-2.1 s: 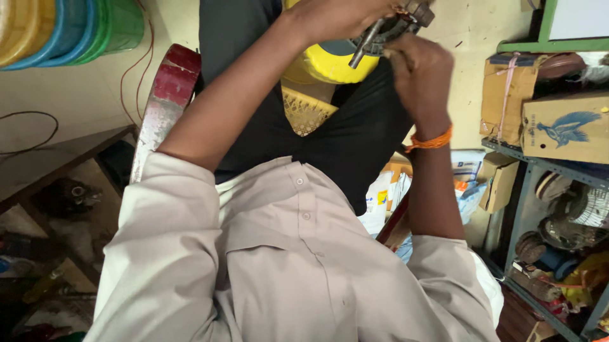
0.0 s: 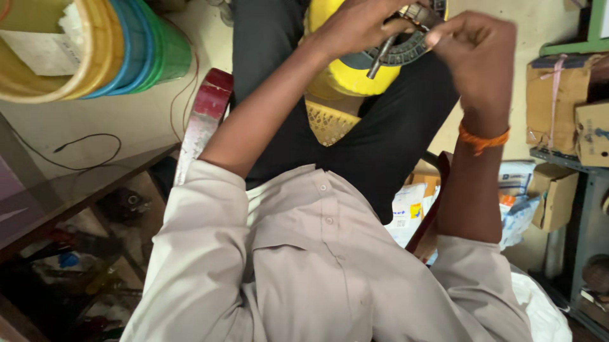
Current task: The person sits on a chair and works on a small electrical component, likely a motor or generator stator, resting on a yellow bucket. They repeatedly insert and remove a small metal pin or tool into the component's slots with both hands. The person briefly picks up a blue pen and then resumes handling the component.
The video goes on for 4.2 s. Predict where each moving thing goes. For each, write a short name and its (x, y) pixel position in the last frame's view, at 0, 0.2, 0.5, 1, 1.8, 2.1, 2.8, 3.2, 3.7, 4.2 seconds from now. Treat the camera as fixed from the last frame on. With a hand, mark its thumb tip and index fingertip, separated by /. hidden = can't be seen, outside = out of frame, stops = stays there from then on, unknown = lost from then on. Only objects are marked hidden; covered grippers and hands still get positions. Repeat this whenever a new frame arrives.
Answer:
metal motor stator with shaft and copper windings: (411, 15) (408, 14) (402, 11) (395, 6) (411, 11) (407, 12) (412, 10) (402, 12) (402, 7) (398, 5)
right hand: (435, 41)/(436, 44) (402, 57)/(407, 57) (407, 76)/(414, 73) outside (473, 3)/(465, 7) (442, 21)/(441, 19) (415, 50)/(416, 48) (403, 74)/(405, 69) (403, 68)/(406, 65) (430, 15)/(436, 11)

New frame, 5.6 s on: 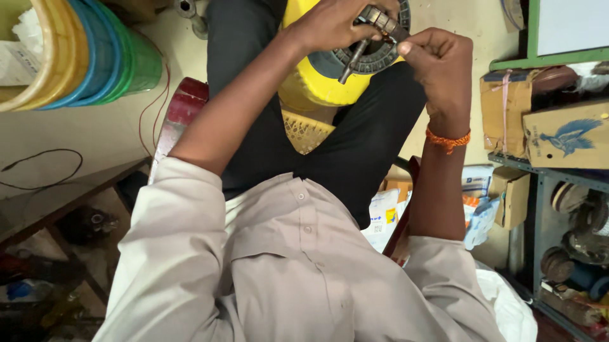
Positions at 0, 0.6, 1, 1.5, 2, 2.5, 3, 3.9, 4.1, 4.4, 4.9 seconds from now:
left hand: (379, 38)/(391, 12) (380, 40)/(390, 16) (355, 56)/(366, 50) (365, 37)/(357, 41) (368, 33)/(367, 15) (378, 38)/(418, 1) (379, 35)/(401, 17) (370, 43)/(362, 39) (369, 33)/(366, 37) (361, 33)/(359, 41) (374, 39)/(391, 17)
right hand: (403, 46)/(404, 48) (382, 65)/(379, 60) (373, 83)/(373, 73) (393, 9)/(394, 7) (406, 20)/(405, 22) (413, 39)/(410, 40) (407, 44)/(405, 43) (409, 20)/(411, 16) outside outside (429, 36)/(426, 39)

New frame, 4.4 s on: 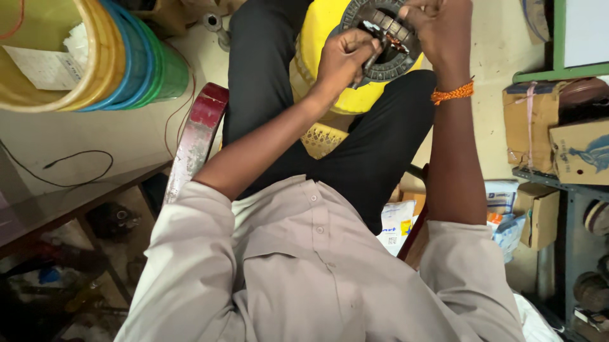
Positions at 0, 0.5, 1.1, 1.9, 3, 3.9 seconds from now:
metal motor stator with shaft and copper windings: (388, 29) (395, 39) (398, 37) (387, 32) (398, 37) (391, 32)
left hand: (377, 44)/(375, 52) (390, 48)/(406, 27) (391, 49)/(425, 5) (379, 59)/(370, 55) (396, 48)/(416, 15) (372, 70)/(372, 63)
right hand: (406, 11)/(410, 9) (445, 46)/(443, 49) (406, 71)/(406, 69) (423, 40)/(422, 39) (460, 37)/(458, 40) (387, 93)/(389, 89)

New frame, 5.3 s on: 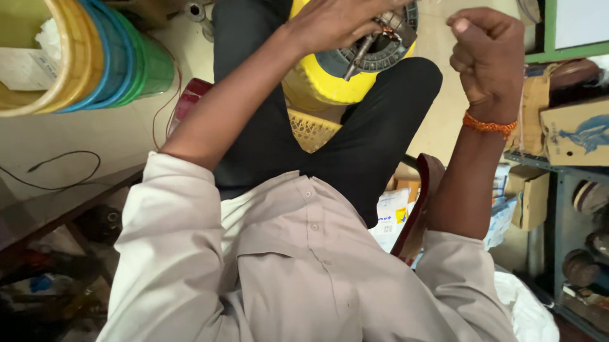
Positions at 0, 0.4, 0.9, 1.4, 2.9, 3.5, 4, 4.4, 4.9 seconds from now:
metal motor stator with shaft and copper windings: hidden (390, 23) (388, 19) (381, 15) (392, 23) (385, 16) (383, 12) (385, 16) (387, 21)
right hand: (457, 25)/(454, 25) (402, 58)/(399, 54) (382, 82)/(383, 77) outside/(422, 2) (389, 56)/(391, 55) (396, 67)/(402, 65) outside outside/(412, 1) (449, 13)/(446, 18)

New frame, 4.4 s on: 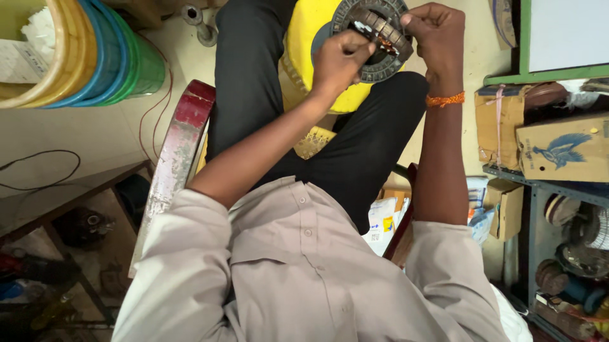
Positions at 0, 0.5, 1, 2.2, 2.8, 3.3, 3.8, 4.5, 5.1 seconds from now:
left hand: (373, 46)/(369, 51) (381, 49)/(420, 9) (377, 51)/(403, 22) (376, 49)/(397, 23) (362, 71)/(360, 61) (365, 44)/(366, 53) (372, 51)/(367, 53) (369, 63)/(364, 59) (367, 54)/(362, 50)
right hand: (405, 19)/(405, 21) (440, 35)/(437, 39) (390, 63)/(392, 65) (376, 79)/(378, 78) (405, 71)/(409, 68) (401, 8)/(417, 18) (403, 7)/(418, 19) (424, 9)/(442, 22) outside/(445, 13)

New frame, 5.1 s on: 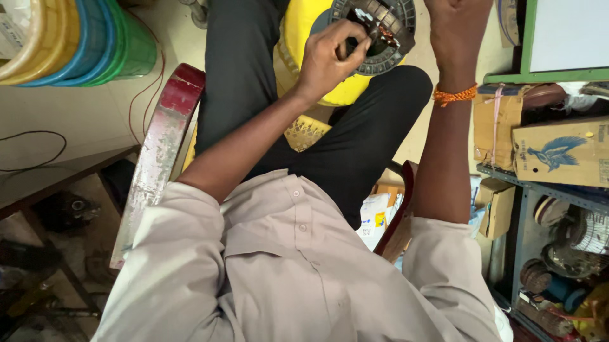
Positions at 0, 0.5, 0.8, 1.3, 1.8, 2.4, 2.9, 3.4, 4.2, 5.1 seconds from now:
metal motor stator with shaft and copper windings: (380, 23) (390, 23) (390, 31) (390, 33) (390, 31) (388, 28) (380, 19) (388, 24) (386, 26) (380, 25)
left hand: (367, 44)/(361, 39) (376, 29)/(365, 27) (371, 35)/(389, 22) (380, 39)/(404, 12) (382, 38)/(399, 14) (359, 53)/(365, 50) (376, 31)/(371, 36) (380, 32)/(367, 28) (376, 31)/(409, 8) (371, 49)/(369, 42)
right hand: outside/(450, 4) (425, 9)/(426, 15) (455, 31)/(456, 37) (428, 55)/(426, 56) (426, 46)/(422, 48) (376, 92)/(376, 82) outside/(415, 11) (411, 15)/(410, 19) (400, 52)/(403, 54) (409, 50)/(414, 53)

